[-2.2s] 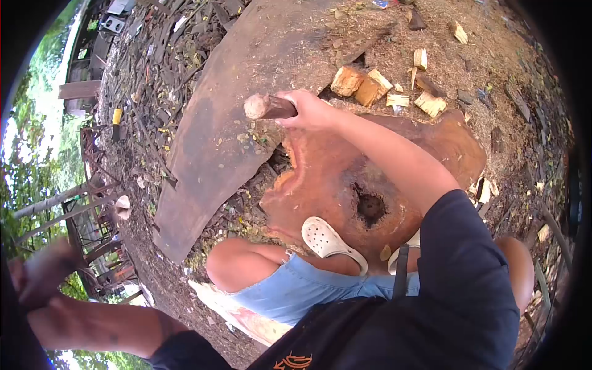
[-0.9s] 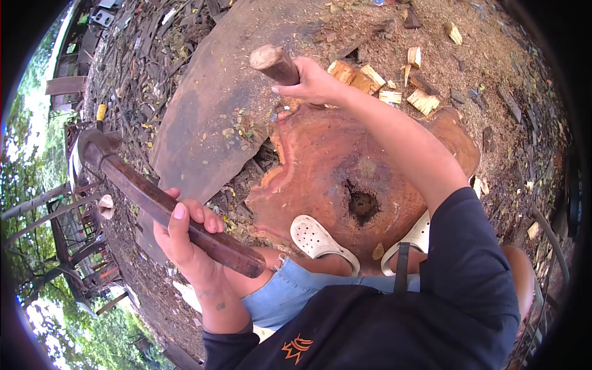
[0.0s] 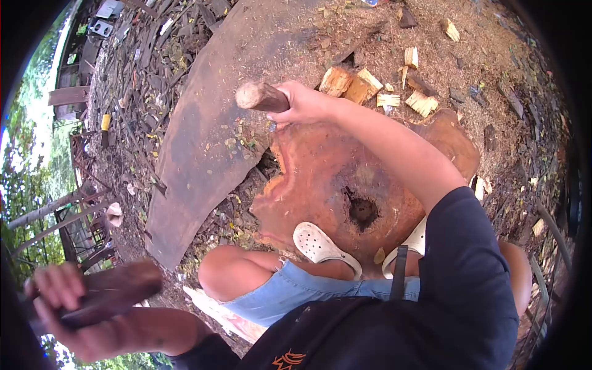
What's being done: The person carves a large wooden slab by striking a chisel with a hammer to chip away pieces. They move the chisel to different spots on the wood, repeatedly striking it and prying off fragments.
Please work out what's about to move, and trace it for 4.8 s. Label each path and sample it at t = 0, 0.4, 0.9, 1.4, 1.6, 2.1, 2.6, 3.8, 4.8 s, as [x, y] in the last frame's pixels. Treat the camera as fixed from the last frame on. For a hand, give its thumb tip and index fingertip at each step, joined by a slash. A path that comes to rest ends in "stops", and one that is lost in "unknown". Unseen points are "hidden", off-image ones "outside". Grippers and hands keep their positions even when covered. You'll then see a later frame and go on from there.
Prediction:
claw hammer with wooden handle: [79, 303] [165, 185] [212, 185] [246, 181] [86, 250] [220, 173] [243, 163] [250, 173] [161, 195]
chisel with thick wooden handle: [274, 100] [276, 100] [274, 104] [274, 99] [275, 99] [277, 100] [282, 102] [284, 105] [289, 106]
left hand: [37, 300]/[36, 280] [194, 214]/[183, 200] [232, 194]/[218, 181] [268, 207]/[257, 205] [105, 245]/[96, 233] [240, 198]/[235, 196] [263, 187]/[253, 182] [268, 187]/[261, 186] [203, 181]/[195, 172]
right hand: [270, 119]/[270, 111] [273, 119]/[268, 109] [271, 120]/[269, 111] [271, 118]/[266, 109] [271, 113]/[266, 98] [272, 115]/[271, 107] [277, 120]/[276, 109] stops

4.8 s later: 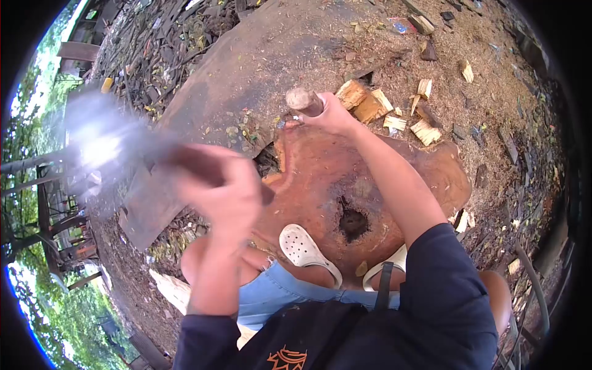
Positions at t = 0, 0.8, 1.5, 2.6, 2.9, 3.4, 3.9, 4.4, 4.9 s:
claw hammer with wooden handle: [171, 159] [189, 161] [201, 131] [169, 151] [186, 169] [258, 154] [292, 190] [301, 172] [311, 175]
chisel with thick wooden handle: [313, 105] [303, 91] [343, 43] [287, 12] [294, 32] [282, 39] [289, 49] [275, 43] [271, 70]
left hand: [224, 154]/[214, 144] [199, 165]/[205, 154] [207, 122]/[220, 118] [160, 128]/[167, 129] [172, 151]/[189, 143] [253, 156]/[269, 153] [298, 183]/[304, 183] [311, 158]/[309, 163] [318, 160]/[318, 164]
right hand: [300, 120]/[296, 106] [293, 85]/[301, 78] [331, 24]/[344, 19] [258, 16]/[272, 1] [269, 26]/[271, 21] [263, 33]/[265, 30] [260, 43]/[264, 39] [246, 38]/[259, 33] [243, 70]/[258, 61]

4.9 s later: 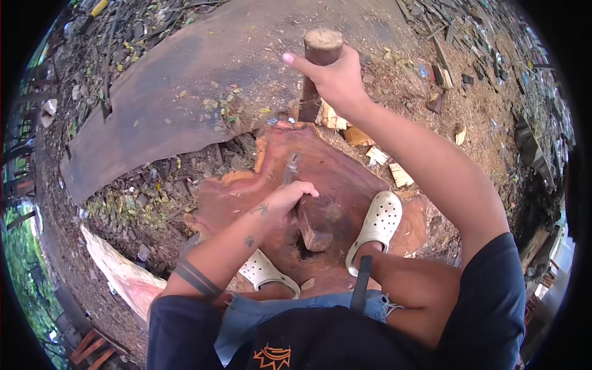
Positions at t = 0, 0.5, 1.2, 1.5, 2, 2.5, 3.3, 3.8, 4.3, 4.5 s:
claw hammer with wooden handle: [303, 203] [303, 203] [240, 214] [21, 201] [230, 145] [245, 157] [227, 142] [240, 176] [68, 179] [68, 144]
chisel with thick wooden handle: [316, 76] [312, 85] [305, 91] [299, 87] [302, 95] [305, 91] [304, 93] [307, 91] [308, 91] [297, 104]
left hand: [316, 190]/[314, 194] [316, 191]/[311, 192] [261, 199]/[255, 200] [34, 186]/[29, 120] [252, 184]/[234, 162] [259, 184]/[244, 166] [227, 195]/[204, 179] [262, 200]/[248, 187] [199, 165]/[174, 162] [104, 246]/[84, 223]
right hand: [287, 61]/[303, 55] [281, 68]/[298, 59] [281, 96]/[287, 92] [279, 96]/[283, 92] [284, 106]/[286, 94] [280, 105]/[283, 95] [286, 103]/[288, 90] [286, 110]/[288, 94] [294, 104]/[295, 89] [286, 118]/[288, 101]

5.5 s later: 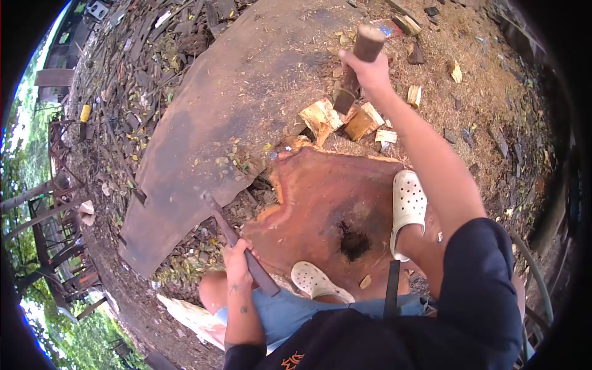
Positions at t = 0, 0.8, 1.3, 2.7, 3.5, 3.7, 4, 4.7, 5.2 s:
claw hammer with wooden handle: [235, 242] [278, 265] [291, 276] [268, 281] [99, 220] [149, 223] [123, 210] [248, 158] [167, 171]
chisel with thick wooden handle: [358, 70] [355, 76] [340, 85] [307, 118] [298, 122] [296, 123] [303, 119] [303, 117] [296, 122]
left hand: [248, 242]/[246, 242] [294, 271]/[292, 270] [310, 282]/[308, 282] [290, 289]/[285, 287] [151, 209]/[128, 208] [221, 196]/[211, 199] [212, 197]/[184, 190] [272, 189]/[259, 180] [242, 167]/[217, 154]
right hand: [340, 56]/[346, 57] [344, 69]/[350, 65] [323, 89]/[327, 84] [299, 133]/[292, 118] [302, 137]/[288, 117] [300, 136]/[286, 118] [308, 134]/[295, 120] [308, 134]/[296, 119] [300, 134]/[288, 119]

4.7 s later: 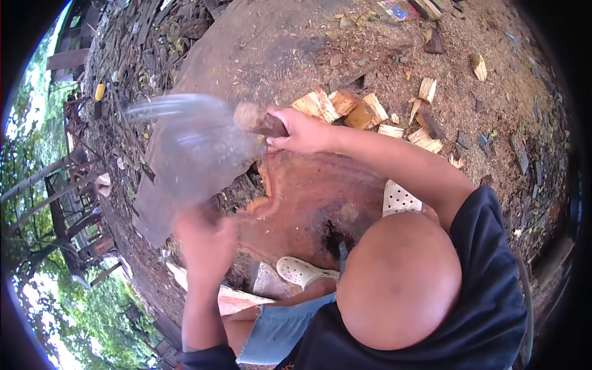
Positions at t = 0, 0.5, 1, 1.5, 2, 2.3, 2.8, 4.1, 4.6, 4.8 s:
claw hammer with wooden handle: [196, 185] [112, 229] [233, 254] [228, 291] [244, 300] [249, 300] [249, 299] [250, 294] [76, 323] [181, 232]
chisel with thick wooden handle: [271, 125] [267, 128] [340, 83] [212, 114] [212, 145] [215, 139] [223, 129] [220, 129] [218, 148] [221, 142]
left hand: [216, 214]/[207, 204] [171, 212]/[150, 202] [249, 260]/[245, 256] [248, 305]/[245, 297] [262, 315]/[259, 306] [265, 316]/[262, 307] [265, 317]/[263, 307] [265, 306]/[260, 299] [72, 305]/[71, 295] [200, 252]/[193, 247]
right hand: [274, 145]/[265, 127] [271, 141]/[260, 124] [323, 78]/[327, 79] [191, 137]/[202, 125] [205, 165]/[209, 156] [207, 160]/[212, 150] [211, 142]/[216, 137] [207, 149]/[213, 139] [215, 166]/[216, 155] [215, 157]/[213, 149]

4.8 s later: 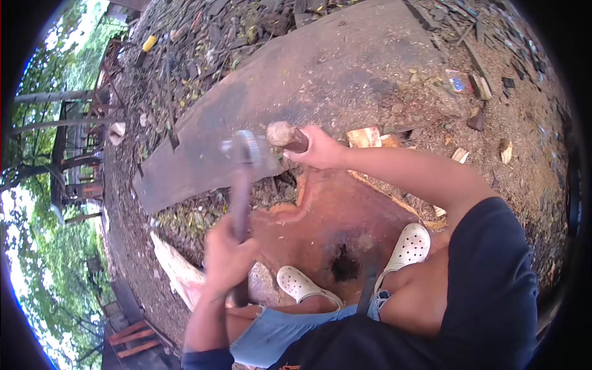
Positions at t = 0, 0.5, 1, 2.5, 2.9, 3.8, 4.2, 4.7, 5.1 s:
claw hammer with wooden handle: [240, 208] [266, 202] [174, 234] [208, 286] [208, 287] [220, 280] [218, 280] [219, 281] [222, 278]
chisel with thick wooden handle: [296, 141] [298, 143] [295, 142] [310, 134] [310, 136] [299, 140] [299, 138] [301, 137] [302, 143]
left hand: [255, 234]/[247, 227] [262, 235]/[254, 226] [223, 227]/[215, 226] [230, 300]/[227, 293] [231, 301]/[228, 293] [241, 296]/[238, 289] stops
right hand: [287, 152]/[285, 143] [289, 155]/[289, 143] [291, 156]/[291, 148] [288, 141]/[293, 135] [290, 145]/[297, 136] [284, 151]/[285, 138] [285, 153]/[283, 141] [285, 150]/[285, 136] [284, 153]/[288, 145]

